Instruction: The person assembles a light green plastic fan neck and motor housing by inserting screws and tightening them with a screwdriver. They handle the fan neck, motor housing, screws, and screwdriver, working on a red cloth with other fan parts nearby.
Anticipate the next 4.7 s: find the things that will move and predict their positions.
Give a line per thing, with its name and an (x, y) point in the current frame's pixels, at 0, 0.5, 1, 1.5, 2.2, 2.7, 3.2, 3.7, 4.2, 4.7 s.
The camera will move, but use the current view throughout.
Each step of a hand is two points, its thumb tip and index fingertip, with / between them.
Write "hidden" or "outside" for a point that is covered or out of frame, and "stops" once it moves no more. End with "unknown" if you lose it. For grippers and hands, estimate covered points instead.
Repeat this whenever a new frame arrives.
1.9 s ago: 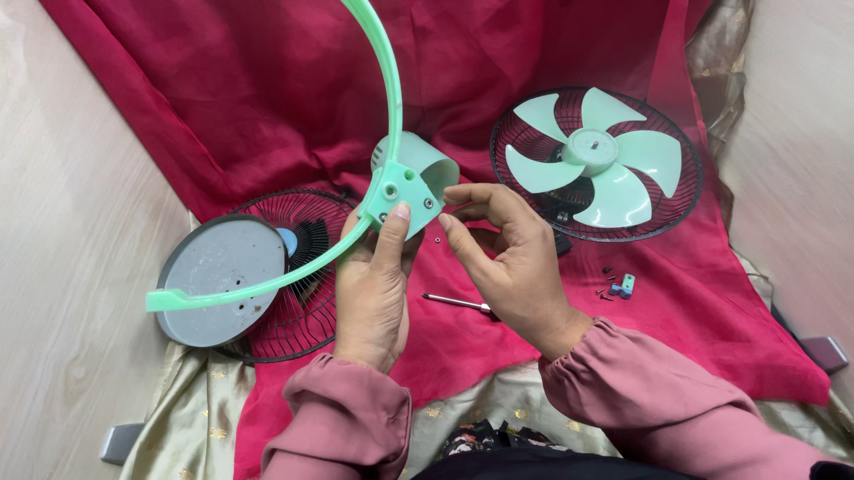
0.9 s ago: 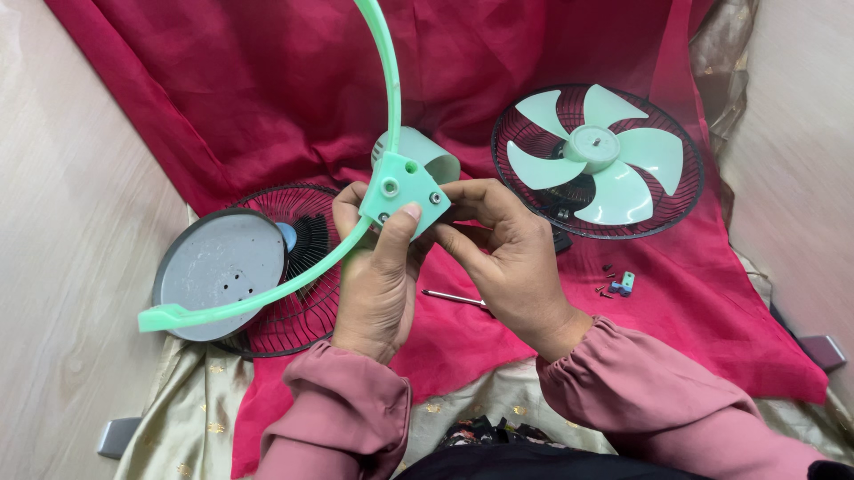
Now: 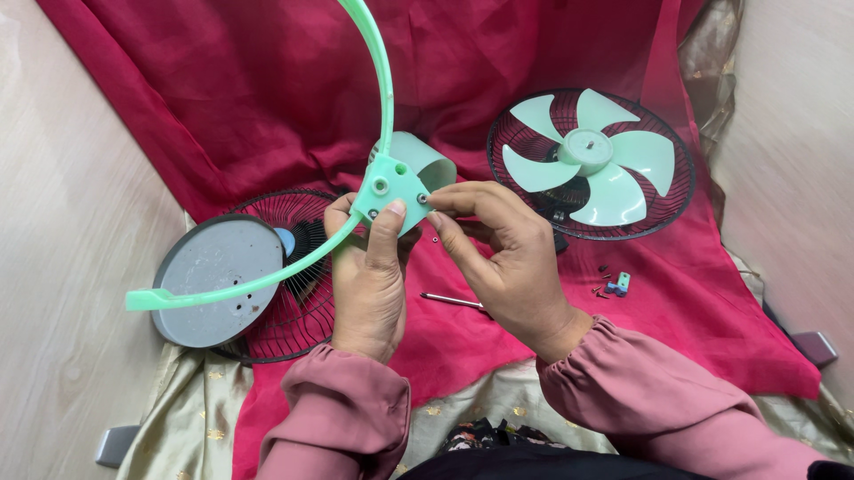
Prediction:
left hand: (390, 207)/(370, 195) (414, 218)/(380, 205) (398, 210)/(375, 197) (401, 213)/(377, 199) stops
right hand: (437, 221)/(431, 199) (435, 219)/(446, 212) (441, 216)/(435, 189) (438, 218)/(436, 201) (442, 216)/(440, 201) (437, 219)/(438, 204) (435, 217)/(443, 197) (432, 215)/(449, 194) (436, 215)/(447, 192) (433, 216)/(444, 199)

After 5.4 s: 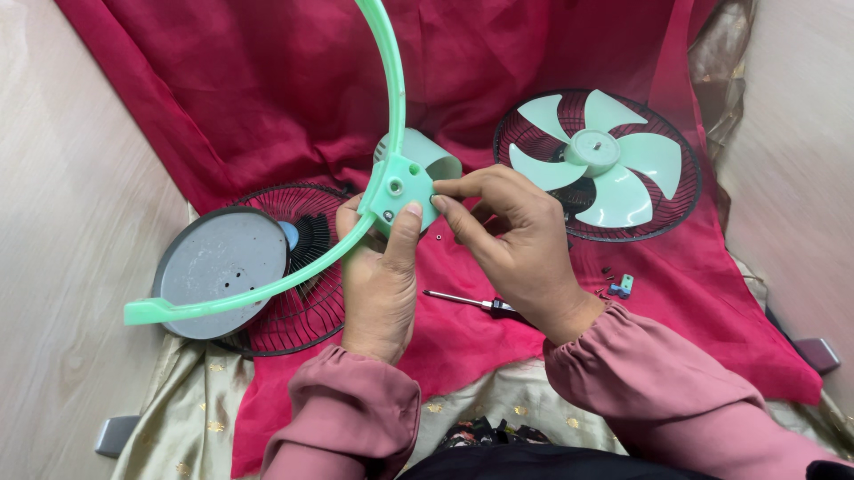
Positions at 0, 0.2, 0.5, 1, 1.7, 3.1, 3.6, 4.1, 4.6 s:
light green curved fan neck bracket: (396, 191) (397, 191) (402, 195) (421, 199) (420, 204) (428, 200) (401, 195) (398, 197) (388, 193)
black-handled screwdriver: (495, 307) (495, 307) (495, 307) (495, 307) (495, 307) (495, 307) (497, 306) (504, 312) (531, 219)
left hand: (409, 209)/(383, 191) (408, 210)/(386, 195) (414, 212)/(392, 199) (433, 219)/(412, 204) (429, 222)/(409, 209) (411, 190)/(430, 197) (387, 200)/(380, 181) (387, 207)/(371, 175) (377, 204)/(360, 179)
right hand: (440, 206)/(439, 190) (439, 209)/(438, 194) (439, 208)/(450, 194) (461, 215)/(468, 196) (460, 223)/(461, 209) (446, 249)/(453, 203) (486, 320)/(496, 275) (536, 347)/(536, 307) (569, 188)/(586, 176)

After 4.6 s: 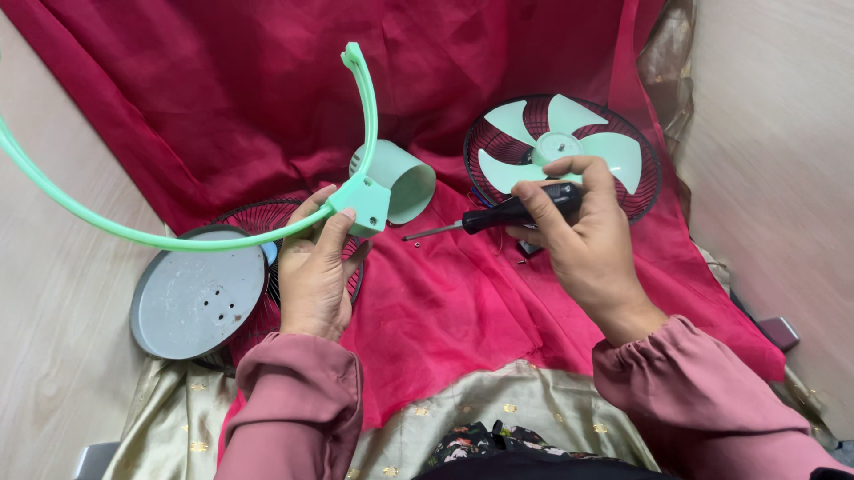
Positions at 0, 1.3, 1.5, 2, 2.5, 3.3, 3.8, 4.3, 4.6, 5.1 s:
black-handled screwdriver: (491, 217) (486, 208) (485, 209) (491, 221) (479, 217) (471, 189) (457, 229) (435, 269) (444, 269) (448, 270)
left hand: (347, 213)/(330, 191) (352, 213)/(336, 186) (351, 210)/(337, 186) (357, 205)/(343, 183) (353, 211)/(340, 187) (353, 221)/(338, 195) (345, 219)/(329, 190) (371, 232)/(374, 179) (378, 225)/(379, 182) (387, 221)/(388, 180)
right hand: (526, 187)/(542, 176) (540, 188)/(560, 175) (533, 195)/(557, 177) (521, 227)/(549, 213) (503, 226)/(531, 199) (503, 163)/(513, 120) (488, 243)/(491, 204) (472, 284)/(452, 263) (461, 300)/(455, 267) (465, 298)/(457, 270)

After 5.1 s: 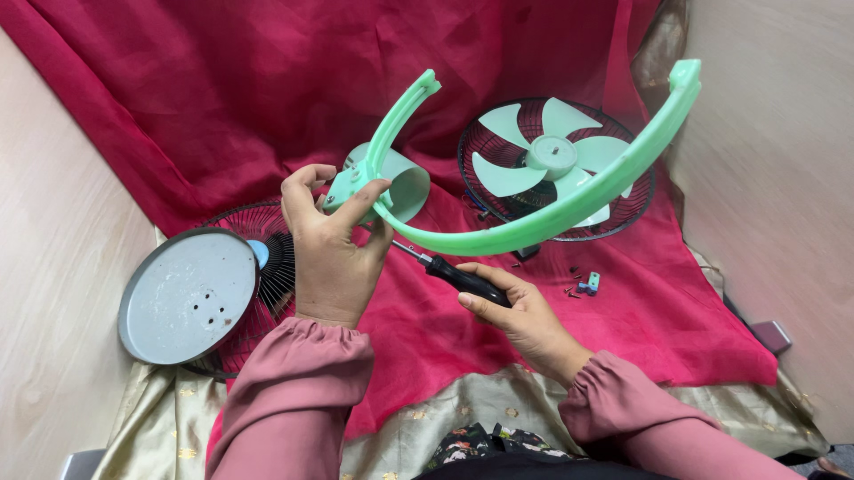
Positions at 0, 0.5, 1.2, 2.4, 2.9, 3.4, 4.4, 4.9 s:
light green curved fan neck bracket: (358, 191) (345, 176) (346, 173) (346, 185) (346, 186) (341, 184) (343, 186) (330, 188)
black-handled screwdriver: (447, 272) (457, 253) (467, 222) (448, 249) (436, 266) (426, 275) (428, 275) (443, 273)
left hand: (386, 223)/(387, 182) (360, 197)/(339, 161) (331, 180)/(311, 159) (331, 196)/(311, 170) (330, 201)/(293, 175) (318, 190)/(319, 188) (325, 201)/(326, 187) (299, 209)/(317, 194)
right hand: (464, 301)/(456, 272) (477, 283)/(474, 249) (503, 256)/(498, 208) (473, 234)/(469, 266) (441, 300)/(442, 261) (432, 313)/(435, 263) (455, 267)/(426, 283) (474, 270)/(437, 288)

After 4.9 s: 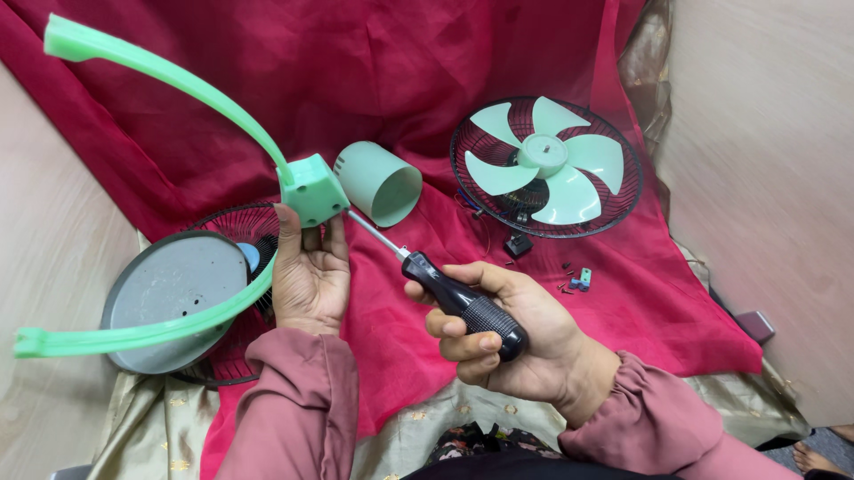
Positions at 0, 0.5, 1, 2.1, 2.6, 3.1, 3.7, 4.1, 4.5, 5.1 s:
light green curved fan neck bracket: (310, 191) (358, 201) (407, 203) (411, 203) (394, 207) (360, 191) (366, 194) (365, 192) (363, 193) (373, 210)
black-handled screwdriver: (427, 275) (460, 213) (466, 200) (473, 207) (449, 211) (445, 200) (435, 202) (426, 207) (418, 220) (419, 193)
left hand: (278, 213)/(296, 197) (324, 221)/(354, 203) (361, 219)/(386, 203) (410, 217)/(416, 204) (390, 214)/(401, 199) (376, 207)/(337, 204) (388, 212)/(344, 207) (388, 210)/(344, 208) (384, 210)/(343, 209) (397, 227)/(356, 220)
right hand: (457, 270)/(421, 290) (432, 219)/(419, 227) (420, 229)/(425, 221) (419, 256)/(437, 202) (410, 263)/(419, 224) (425, 243)/(418, 200) (414, 245)/(406, 214) (411, 249)/(406, 195) (408, 260)/(402, 215) (421, 226)/(417, 219)

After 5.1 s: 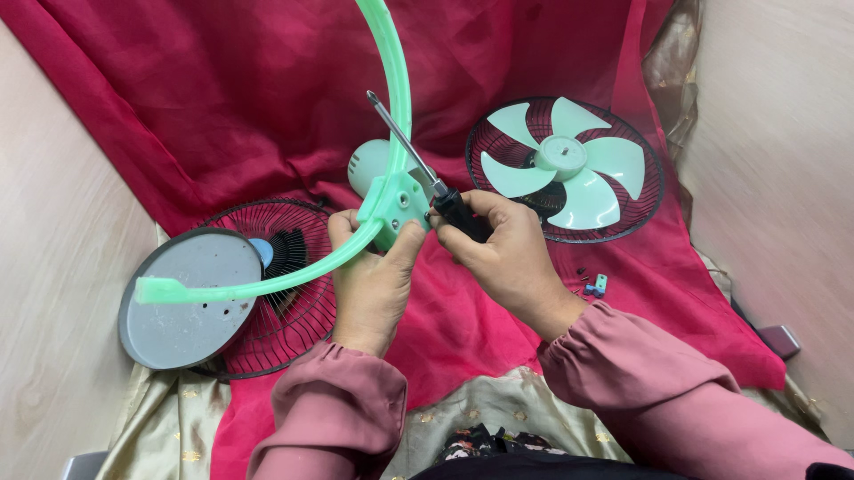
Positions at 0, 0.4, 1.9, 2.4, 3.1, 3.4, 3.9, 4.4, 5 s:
light green curved fan neck bracket: (394, 208) (392, 208) (397, 210) (397, 221) (401, 222) (403, 221) stops
black-handled screwdriver: (440, 192) (436, 189) (455, 198) (436, 218) (464, 209) (446, 217) (451, 219) (474, 221) (450, 219)
left hand: (417, 225)/(375, 217) (413, 224)/(374, 218) (418, 226)/(382, 220) (416, 237)/(385, 225) (422, 237)/(383, 231) (422, 238)/(390, 235) (431, 247)/(388, 240) (439, 245)/(390, 236) (428, 245)/(390, 241)
right hand: (441, 225)/(437, 219) (431, 219)/(438, 222) (436, 227)/(443, 221) (446, 249)/(446, 228) (440, 233)/(440, 236) (446, 248)/(450, 233) (452, 253)/(452, 241) (449, 236)/(442, 248) (453, 250)/(457, 235)

